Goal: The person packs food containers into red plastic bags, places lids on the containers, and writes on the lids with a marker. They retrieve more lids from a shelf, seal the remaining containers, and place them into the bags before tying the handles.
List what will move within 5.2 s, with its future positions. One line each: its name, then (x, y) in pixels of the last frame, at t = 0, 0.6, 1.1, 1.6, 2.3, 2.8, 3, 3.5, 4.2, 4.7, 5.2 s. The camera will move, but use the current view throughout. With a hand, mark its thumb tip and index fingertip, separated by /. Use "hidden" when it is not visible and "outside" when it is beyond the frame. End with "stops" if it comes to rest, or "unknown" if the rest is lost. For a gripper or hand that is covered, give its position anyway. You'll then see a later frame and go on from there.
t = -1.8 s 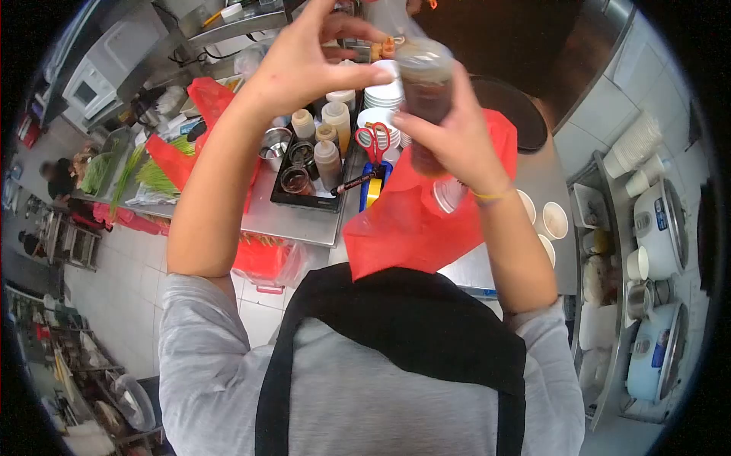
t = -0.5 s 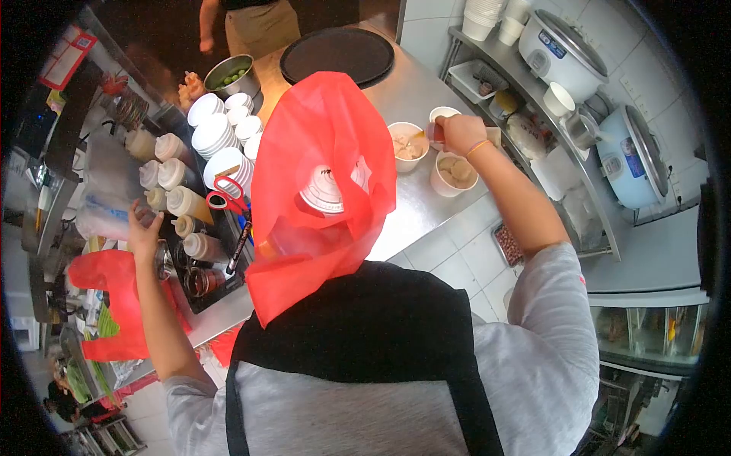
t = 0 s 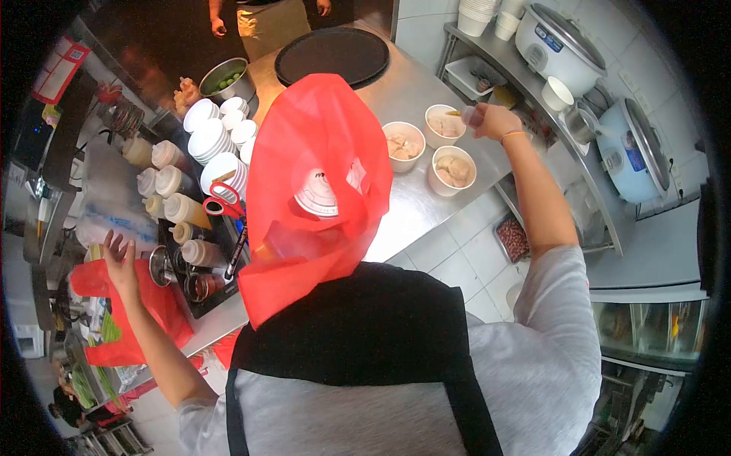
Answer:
squeeze bottle of dark sauce: (476, 117) (483, 119) (490, 161) (488, 163) (123, 244) (164, 223) stops
red plastic bag: (316, 190) (316, 190) (316, 190) (316, 190) (316, 190) (316, 190) (316, 190) (322, 193) (324, 141) (339, 140) (321, 155)
left hand: (129, 243)/(111, 231) (131, 240)/(113, 226) (136, 236)/(118, 221) (135, 224)/(135, 218) (131, 242)/(105, 243) (176, 227)/(157, 217) (169, 230)/(149, 225) (319, 290)/(335, 249) (304, 164)/(286, 114) (338, 245)/(336, 205) (166, 383)/(164, 389)
right hand: (477, 138)/(479, 116) (481, 138)/(484, 119) (496, 185)/(494, 162) (474, 151)/(472, 128) (119, 248)/(78, 190) (496, 250)/(502, 242) (447, 287)/(452, 284) (360, 187)/(348, 183) (351, 102)/(336, 46) (360, 138)/(317, 74) (335, 172)/(280, 124)

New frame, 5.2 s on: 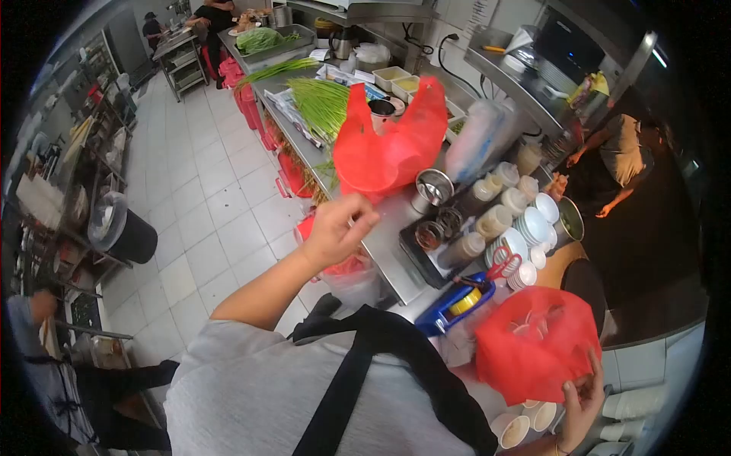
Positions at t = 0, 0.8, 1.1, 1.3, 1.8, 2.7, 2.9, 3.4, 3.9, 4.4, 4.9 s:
red plastic bag: (537, 342) (520, 324) (519, 322) (520, 322) (524, 332) (539, 349) stops
small clear packet with order slip: hidden (350, 66) (350, 66) (350, 66) (350, 66) (367, 85) (365, 94) (354, 59) (399, 112) (364, 225) (380, 228)
left hand: (378, 222)/(369, 216) (308, 139)/(310, 136) (294, 145)/(298, 141) (299, 151)/(305, 140) (323, 102)/(325, 90) (374, 82)/(368, 71) (369, 92)/(370, 83) (355, 58)/(362, 54) (395, 102)/(405, 100) (361, 227)/(382, 209) (375, 228)/(384, 210)
right hand: (568, 386)/(593, 351) (494, 218)/(522, 189) (488, 206)/(522, 178) (482, 192)/(520, 173) (486, 192)/(526, 176) (497, 199)/(528, 183) (497, 195)/(527, 181) (540, 271)/(567, 254) (425, 225)/(446, 196) (381, 238)/(386, 234) (387, 259)/(387, 252)

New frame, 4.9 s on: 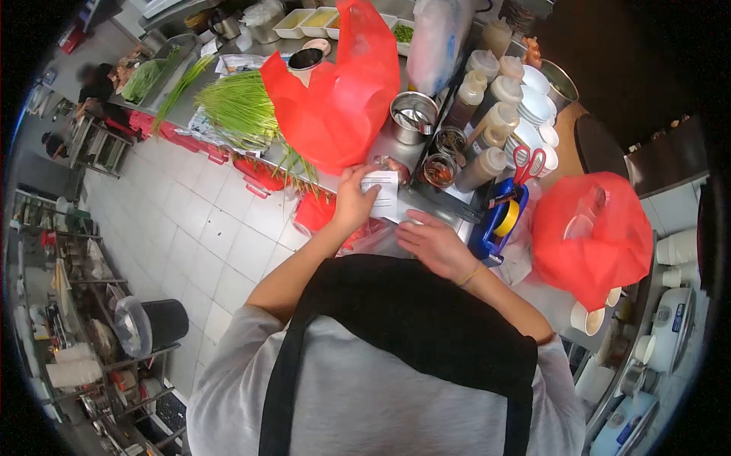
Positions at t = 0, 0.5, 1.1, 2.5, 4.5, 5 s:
left hand: (376, 192)/(374, 168) (348, 164)/(340, 163) (271, 91)/(252, 72) (179, 97)/(168, 90) outside (291, 126)/(292, 89)
right hand: (410, 225)/(404, 214) (633, 273)/(612, 283) unknown

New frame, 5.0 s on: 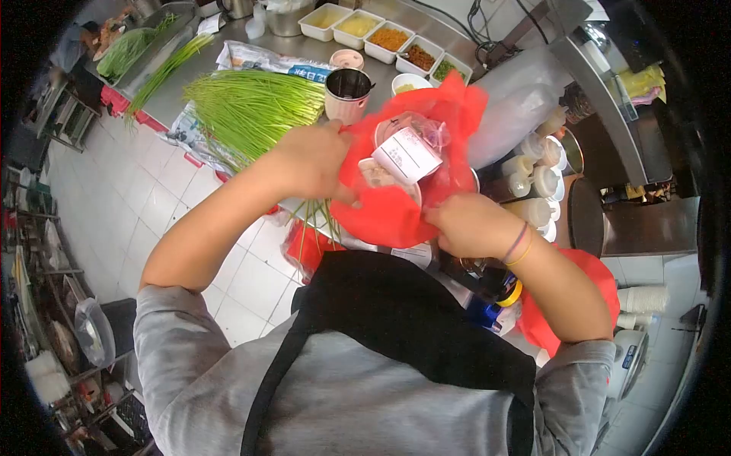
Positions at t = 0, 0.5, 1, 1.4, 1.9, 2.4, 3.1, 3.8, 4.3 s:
white order slip: (407, 155) (433, 122) (442, 125) (444, 128) (418, 160) (413, 163) stops
left hand: (349, 202)/(348, 141) (367, 219)/(364, 182) (362, 242)/(367, 212) (352, 247)/(351, 227) (355, 257)/(364, 231) (353, 260)/(371, 230) unknown
right hand: (440, 229)/(436, 222) (426, 178)/(439, 123) (444, 160)/(464, 118) (434, 168)/(436, 151) (414, 220)/(407, 202) (424, 233)/(415, 212) unknown

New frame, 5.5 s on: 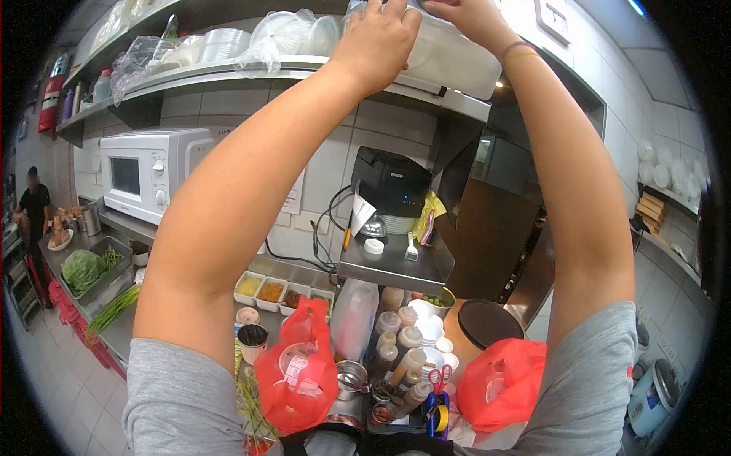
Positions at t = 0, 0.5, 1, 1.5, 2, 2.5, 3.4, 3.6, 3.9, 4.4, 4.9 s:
clear round plastic lids: hidden hidden hidden hidden (520, 334) (501, 441) (542, 421) (567, 397) (590, 343) (615, 141) (543, 65)
translucent plastic bin of lids: (440, 55) (440, 58) (443, 64) (446, 61) hidden hidden hidden hidden (461, 64) (436, 59) (447, 68)
left hand: (403, 59)/(415, 15) (405, 63)/(414, 23) (401, 55)/(412, 25) (411, 62)/(433, 18) (489, 242)/(495, 169) (500, 441)/(511, 417) (542, 433)/(557, 398) (538, 336)/(578, 284) (429, 68)/(442, 2) (421, 64)/(429, 17) (431, 62)/(436, 30)
right hand: (432, 7)/(432, 2) outside (411, 14)/(414, 18) outside (530, 315)/(532, 289) (511, 431)/(509, 424) (548, 431)/(547, 419) (577, 395)/(579, 382) (609, 340)/(612, 322) (646, 156)/(645, 129) outside

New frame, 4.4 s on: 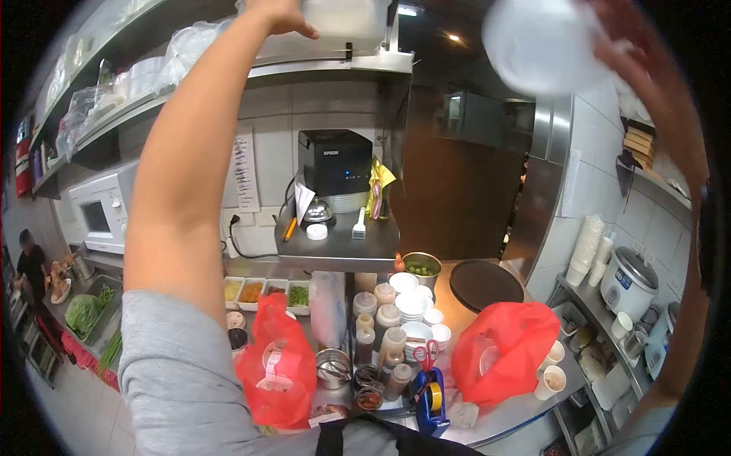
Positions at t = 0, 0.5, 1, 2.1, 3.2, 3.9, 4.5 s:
clear round plastic lids: (546, 40) outside outside hidden hidden hidden hidden
translucent plastic bin of lids: (326, 23) (311, 29) (297, 43) (284, 78) (294, 53) (299, 54) (298, 63)
left hand: (310, 34)/outside (295, 30)/outside (285, 57)/(262, 25) (282, 98)/(260, 70) (274, 38)/(250, 20) (270, 50)/(246, 35) (270, 59)/(245, 42)
right hand: (601, 50)/(587, 15) outside outside (232, 37)/(260, 31) outside outside outside

